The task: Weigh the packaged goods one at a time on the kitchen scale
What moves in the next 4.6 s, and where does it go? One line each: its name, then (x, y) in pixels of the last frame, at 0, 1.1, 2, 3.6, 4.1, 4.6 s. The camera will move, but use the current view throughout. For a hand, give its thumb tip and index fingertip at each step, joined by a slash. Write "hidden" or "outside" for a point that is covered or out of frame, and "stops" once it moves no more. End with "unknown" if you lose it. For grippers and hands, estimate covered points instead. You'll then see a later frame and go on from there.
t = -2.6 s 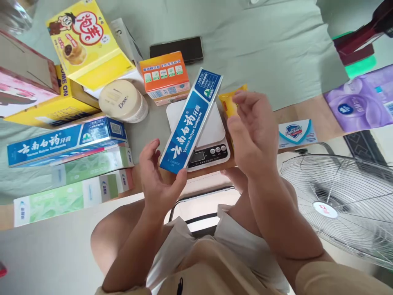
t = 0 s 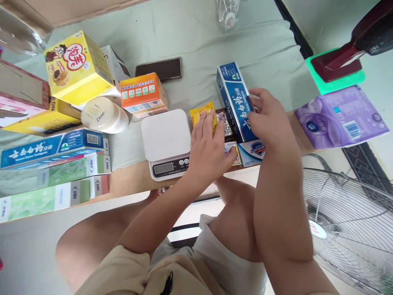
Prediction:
blue Yunnan Baiyao toothpaste box: (52, 147) (52, 147) (52, 147) hidden (147, 137) (150, 134)
left hand: (231, 145)/(224, 121) (245, 163)/(242, 140) (1, 218)/outside (89, 213)/(111, 170) (130, 200)/(132, 186) (139, 168)/(125, 146)

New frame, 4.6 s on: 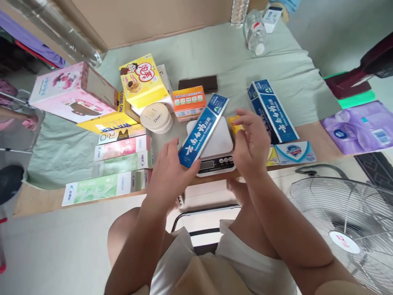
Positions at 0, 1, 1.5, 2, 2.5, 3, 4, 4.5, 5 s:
blue Yunnan Baiyao toothpaste box: (203, 130) outside (311, 93) (301, 99) (291, 104) stops
green and white toothpaste box: (99, 188) (99, 188) (99, 188) (99, 188) (99, 188) (99, 188) (150, 156) (196, 140) (200, 140)
left hand: (193, 159)/(178, 141) (322, 158)/(305, 122) (301, 157)/(288, 127) (301, 156)/(289, 127) (306, 158)/(293, 127) (163, 184)/(164, 166) (106, 183)/(111, 166) (179, 163)/(176, 149) (183, 169)/(171, 153)
right hand: (242, 132)/(232, 124) (372, 109)/outside (312, 110)/(317, 97) unknown

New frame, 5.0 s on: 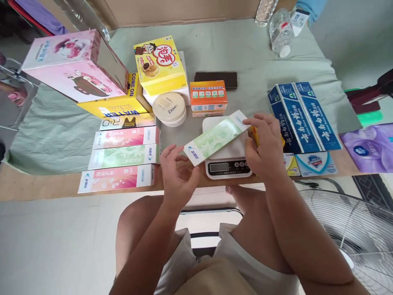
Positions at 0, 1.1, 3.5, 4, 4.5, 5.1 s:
green and white toothpaste box: (217, 137) (222, 133) hidden (336, 114) stops
pink and white toothpaste box: (117, 178) (117, 178) (117, 178) (117, 178) (117, 178) (128, 173)
left hand: (196, 167)/(184, 147) (218, 160)/(204, 145) (342, 158)/(330, 135) (373, 173)/(364, 147) (89, 184)/(93, 174) (28, 200)/(56, 193)
right hand: (248, 138)/(241, 122) (239, 151)/(232, 135) unknown

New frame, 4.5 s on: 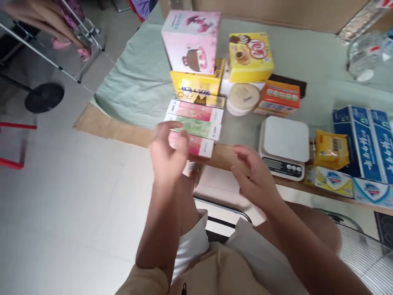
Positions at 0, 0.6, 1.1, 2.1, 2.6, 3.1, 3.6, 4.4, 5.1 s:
pink and white toothpaste box: (192, 145) (198, 135) (299, 123) (286, 122) outside outside outside outside outside
left hand: (183, 132)/(183, 126) (147, 127)/(161, 129) (265, 141)/(262, 135) (264, 144)/(253, 123) outside outside outside (259, 102)/(268, 104) (157, 117)/(162, 123)
right hand: (232, 165)/(230, 151) (212, 168)/(217, 144) unknown

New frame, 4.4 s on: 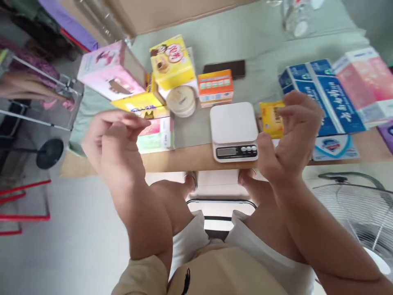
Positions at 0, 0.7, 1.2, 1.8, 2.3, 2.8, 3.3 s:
green and white toothpaste box: (152, 143) (147, 149) (227, 118) (230, 115) (230, 115) (230, 103) (360, 59)
left hand: (133, 126)/(138, 126) (107, 151)/(119, 153) (189, 152)/(196, 135) (196, 146)/(197, 144) (200, 146)/(201, 139) (211, 137)/(203, 117) (348, 18)/(342, 28)
right hand: (246, 141)/(251, 121) (159, 167)/(155, 153) (236, 96)/(244, 84) (259, 83)/(262, 73) (252, 84)/(253, 71) (254, 77)/(255, 69) (380, 90)/(387, 78)

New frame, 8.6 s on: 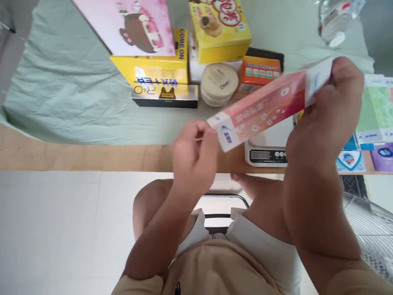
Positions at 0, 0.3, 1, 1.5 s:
pink and white toothpaste box: (271, 102) (280, 118) (291, 115) (282, 117)
left hand: (210, 126)/(211, 142) (250, 139)/(248, 150) (260, 142)/(233, 160) (264, 152)/(250, 131)
right hand: (305, 91)/(314, 64) (309, 80)/(306, 72) (368, 74)/(342, 77) (302, 95)/(301, 87)

